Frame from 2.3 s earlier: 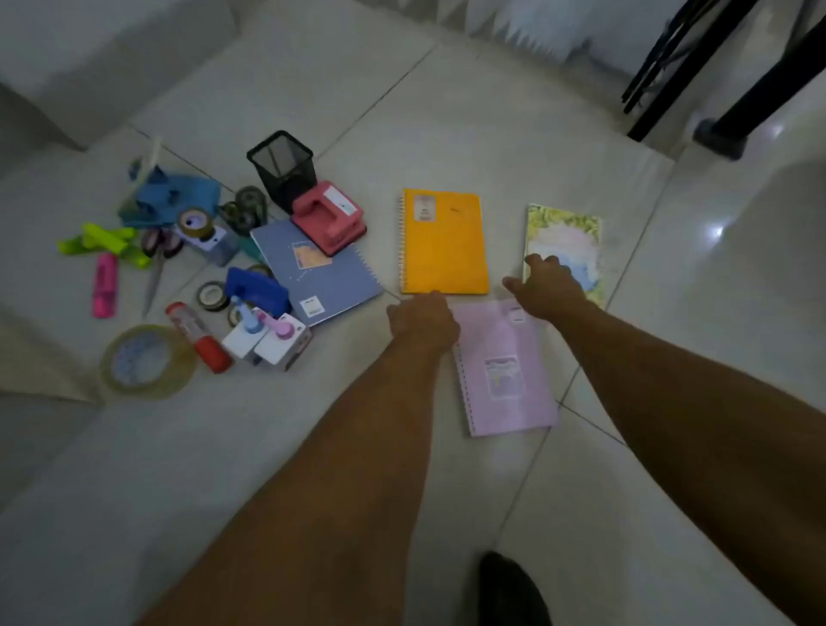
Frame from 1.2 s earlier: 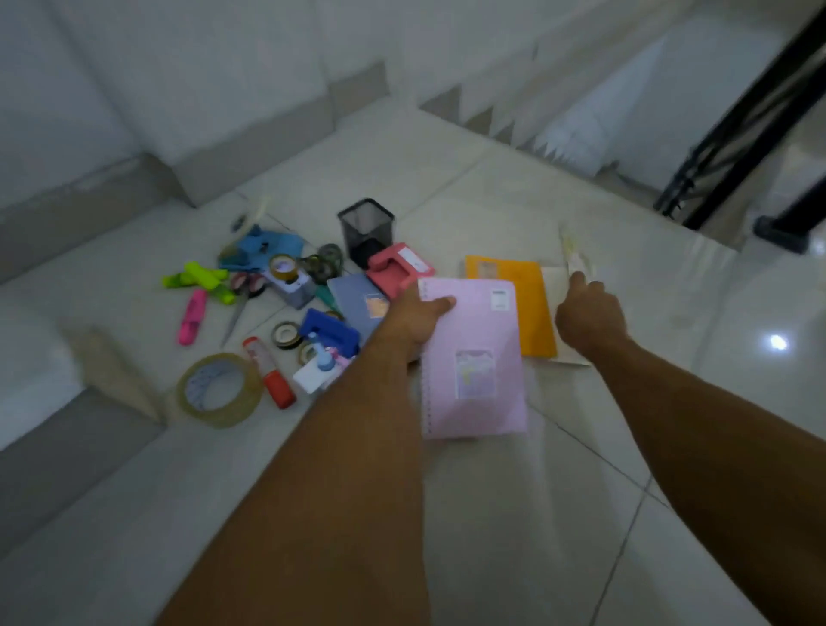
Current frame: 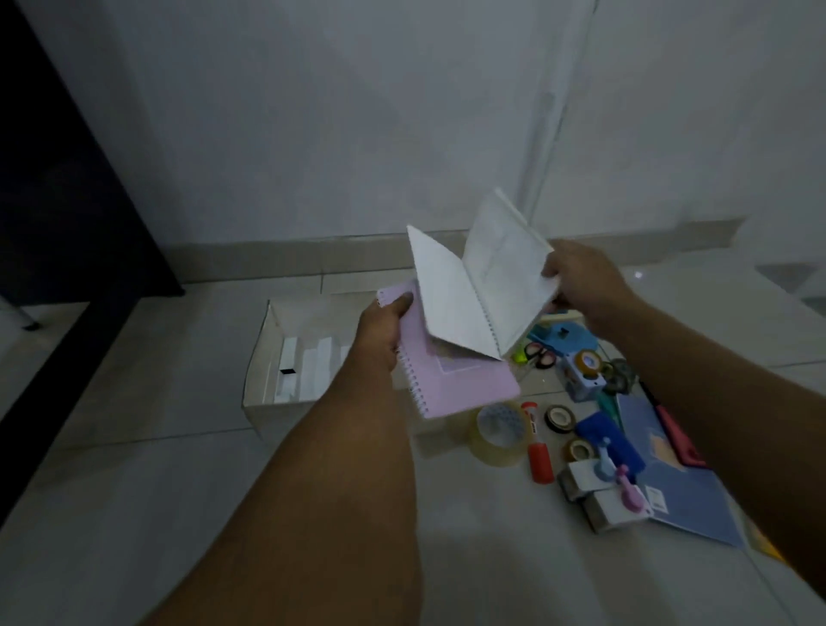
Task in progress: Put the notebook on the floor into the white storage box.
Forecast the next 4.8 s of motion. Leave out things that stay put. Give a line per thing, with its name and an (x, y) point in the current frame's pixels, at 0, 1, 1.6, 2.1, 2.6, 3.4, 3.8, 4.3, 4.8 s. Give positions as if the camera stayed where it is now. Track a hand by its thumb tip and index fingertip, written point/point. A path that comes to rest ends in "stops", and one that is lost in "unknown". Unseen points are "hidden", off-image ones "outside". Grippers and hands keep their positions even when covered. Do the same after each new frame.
lilac spiral notebook: (445, 368) (393, 361) (333, 377) (347, 400) hidden hidden hidden hidden hidden
floral spiral notebook: (484, 281) (368, 289) (364, 326) (381, 340) (368, 362) (364, 371) stops
left hand: (415, 300)/(414, 302) (340, 279)/(344, 282) (311, 342)/(317, 339) (332, 339)/(340, 346) (329, 356)/(335, 349) (326, 368)/(329, 365) (351, 348)/(352, 341) (499, 307)/(502, 278) (660, 446)/(655, 406)
right hand: (546, 272)/(535, 268) (401, 286)/(420, 292) (404, 325)/(394, 328) (421, 335)/(420, 335) (394, 374)/(394, 371) (364, 399)/(372, 375) (366, 361)/(374, 339) (507, 317)/(522, 289) (765, 472)/(809, 466)

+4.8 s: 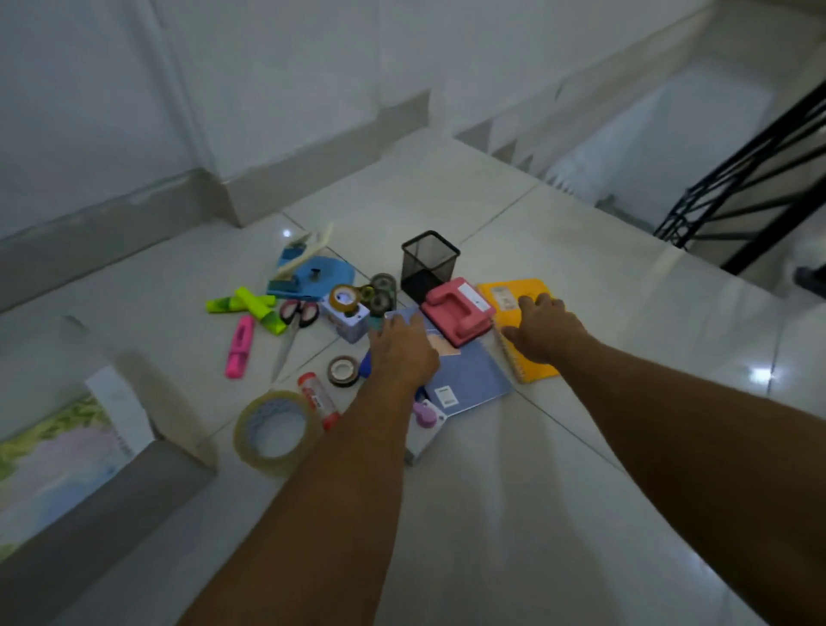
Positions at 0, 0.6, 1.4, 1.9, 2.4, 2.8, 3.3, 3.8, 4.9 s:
blue spiral notebook: (458, 368) (458, 368) (403, 343) (349, 316) (135, 302) outside (42, 491) (29, 489) (23, 495)
orange spiral notebook: (520, 320) (540, 315) (530, 330) (541, 326) (376, 134) outside outside outside outside
left hand: (430, 349)/(413, 312) (418, 341)/(382, 309) (368, 309)/(355, 298) (298, 288)/(297, 277) (36, 291)/(41, 285) outside outside outside outside
right hand: (504, 325)/(527, 301) (507, 341)/(519, 327) (494, 350)/(522, 341) (527, 345)/(538, 335) (416, 163)/(431, 133) outside outside outside outside

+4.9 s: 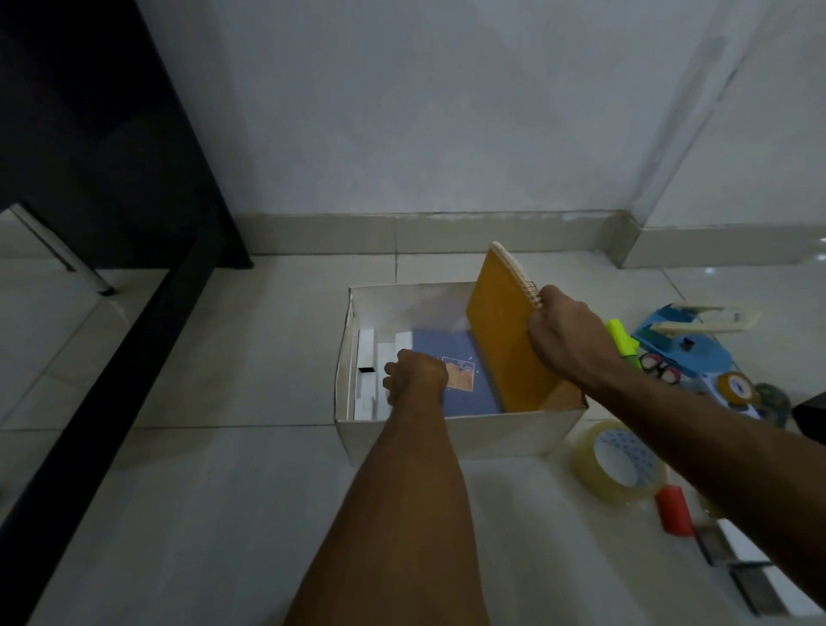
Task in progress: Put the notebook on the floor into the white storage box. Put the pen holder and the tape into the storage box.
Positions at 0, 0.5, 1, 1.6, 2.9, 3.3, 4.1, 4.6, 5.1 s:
orange spiral notebook: (514, 336) (467, 359) (448, 370) (455, 369) (471, 374) stops
black mesh pen holder: outside outside outside outside outside outside outside (690, 264) (506, 260)
large roll of clear tape: (619, 462) (619, 462) (619, 462) (619, 462) (619, 462) (619, 462) (657, 451) (603, 307) (437, 299)
left hand: (429, 369)/(408, 366) (423, 345)/(411, 363) (415, 369)/(408, 373) (414, 366)/(398, 360) (733, 408)/(733, 386) (704, 442)/(697, 377) (679, 465)/(653, 386) (635, 316)/(564, 257) (461, 320)/(406, 255)
right hand: (535, 305)/(534, 304) (499, 367)/(500, 364) (479, 386)/(488, 383) (479, 387)/(490, 380) outside outside outside (692, 275)/(744, 279) (504, 263)/(545, 254)

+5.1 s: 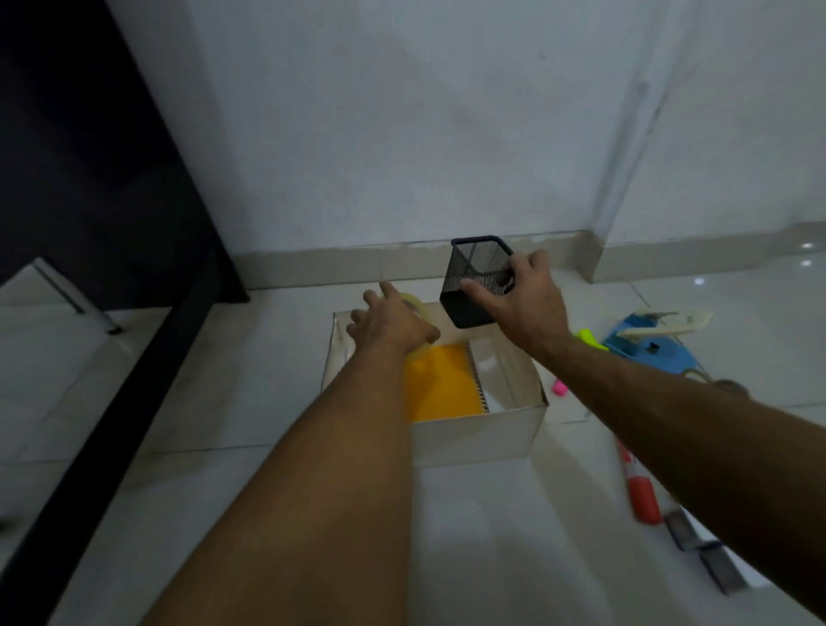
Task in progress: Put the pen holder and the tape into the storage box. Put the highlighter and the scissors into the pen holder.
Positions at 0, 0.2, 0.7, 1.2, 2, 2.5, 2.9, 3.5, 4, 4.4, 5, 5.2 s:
black mesh pen holder: (475, 280) (468, 309) (482, 342) (478, 335) (483, 332) stops
large roll of clear tape: (410, 316) (422, 339) (445, 350) (440, 350) (434, 349) (436, 351) stops
pink highlighter: (560, 386) (560, 386) (560, 386) (560, 386) (560, 386) (560, 386) (560, 386) (560, 386) (560, 386) (586, 355) hidden hidden
left hand: (434, 334)/(384, 280) (443, 356)/(397, 296) (464, 369)/(430, 312) (457, 363)/(428, 308) (446, 372)/(410, 325) (454, 373)/(410, 326) (460, 299)/(439, 258) (650, 362)/(640, 333) (614, 386)/(599, 361) (591, 383)/(579, 352) (580, 344)/(554, 314) (564, 344)/(543, 309)
right hand: (465, 282)/(502, 272) (451, 311)/(490, 296) (471, 347)/(495, 339) (487, 337)/(488, 322) (501, 329)/(501, 320) (510, 335)/(508, 306) (573, 315)/(573, 300) (743, 384)/(748, 374) (806, 431)/(820, 426) (802, 442)/(814, 441) (604, 350)/(604, 336) (606, 356)/(606, 343)

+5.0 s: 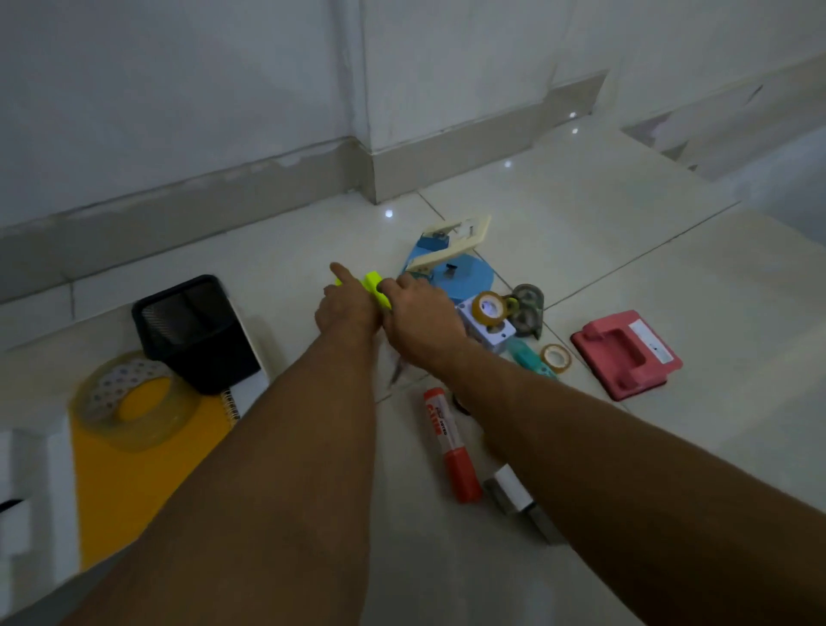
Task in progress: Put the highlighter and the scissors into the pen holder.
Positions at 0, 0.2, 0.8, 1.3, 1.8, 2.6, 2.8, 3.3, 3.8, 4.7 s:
pink highlighter: hidden hidden hidden (318, 290) (110, 220) (47, 298) (63, 315) outside outside (52, 315)
yellow highlighter: (377, 288) (376, 289) (355, 288) (363, 251) (279, 174) (176, 253) (181, 255) (183, 263) (175, 269) (157, 290)
yellow highlighter: (353, 289) (353, 289) (351, 298) (353, 283) (210, 204) (133, 329) (129, 325) (106, 373) stops
left hand: (366, 297)/(326, 265) (349, 302)/(310, 263) (321, 300)/(311, 294) (331, 304)/(318, 292) (146, 182)/(116, 160) (101, 245)/(105, 270) (112, 264)/(107, 278) (49, 268)/(39, 299) (74, 314)/(81, 297) (167, 337)/(143, 305)
right hand: (384, 303)/(383, 283) (395, 305)/(394, 286) (372, 293)/(375, 288) (348, 272)/(363, 285) (226, 216)/(245, 215) (155, 308)/(154, 276) (155, 306)/(163, 285) (170, 298)/(193, 283) (161, 271)/(183, 268) (104, 299)/(146, 289)

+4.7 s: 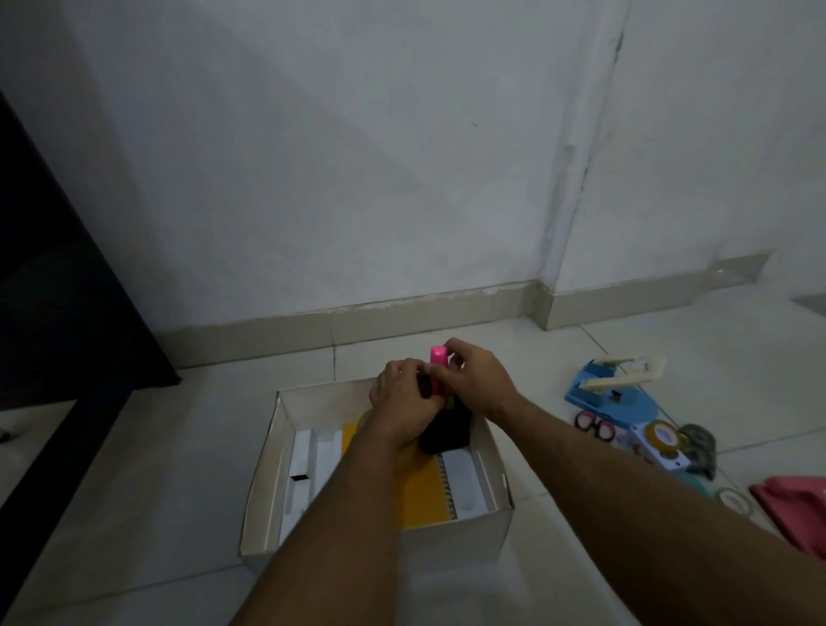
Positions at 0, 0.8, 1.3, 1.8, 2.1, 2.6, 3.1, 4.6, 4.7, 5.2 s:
pink highlighter: (439, 365) (422, 372) (436, 375) (428, 381) stops
yellow highlighter: (453, 363) (442, 387) (445, 383) (445, 395) (445, 395) (445, 395) (445, 395) (445, 395) (445, 395) hidden
black and pink scissors: (592, 430) (592, 430) (592, 430) (588, 431) (586, 432) (540, 418) (529, 353) (442, 370) (443, 370) (433, 368)
left hand: (443, 392)/(428, 370) (427, 371)/(413, 373) (431, 374)/(427, 374) (432, 377)/(431, 368) (435, 370)/(438, 365) (452, 371)/(441, 366) (429, 364)/(419, 354) (421, 395)/(414, 376) (421, 394)/(410, 374) (503, 337)/(479, 292)
right hand: (426, 362)/(440, 361) (435, 374)/(431, 354) (432, 379)/(434, 361) (558, 393)/(562, 392) (577, 436)/(593, 428) (539, 440)/(546, 436) (515, 367)/(509, 368) (453, 371)/(462, 350) (450, 370)/(461, 349) (589, 378)/(597, 365)

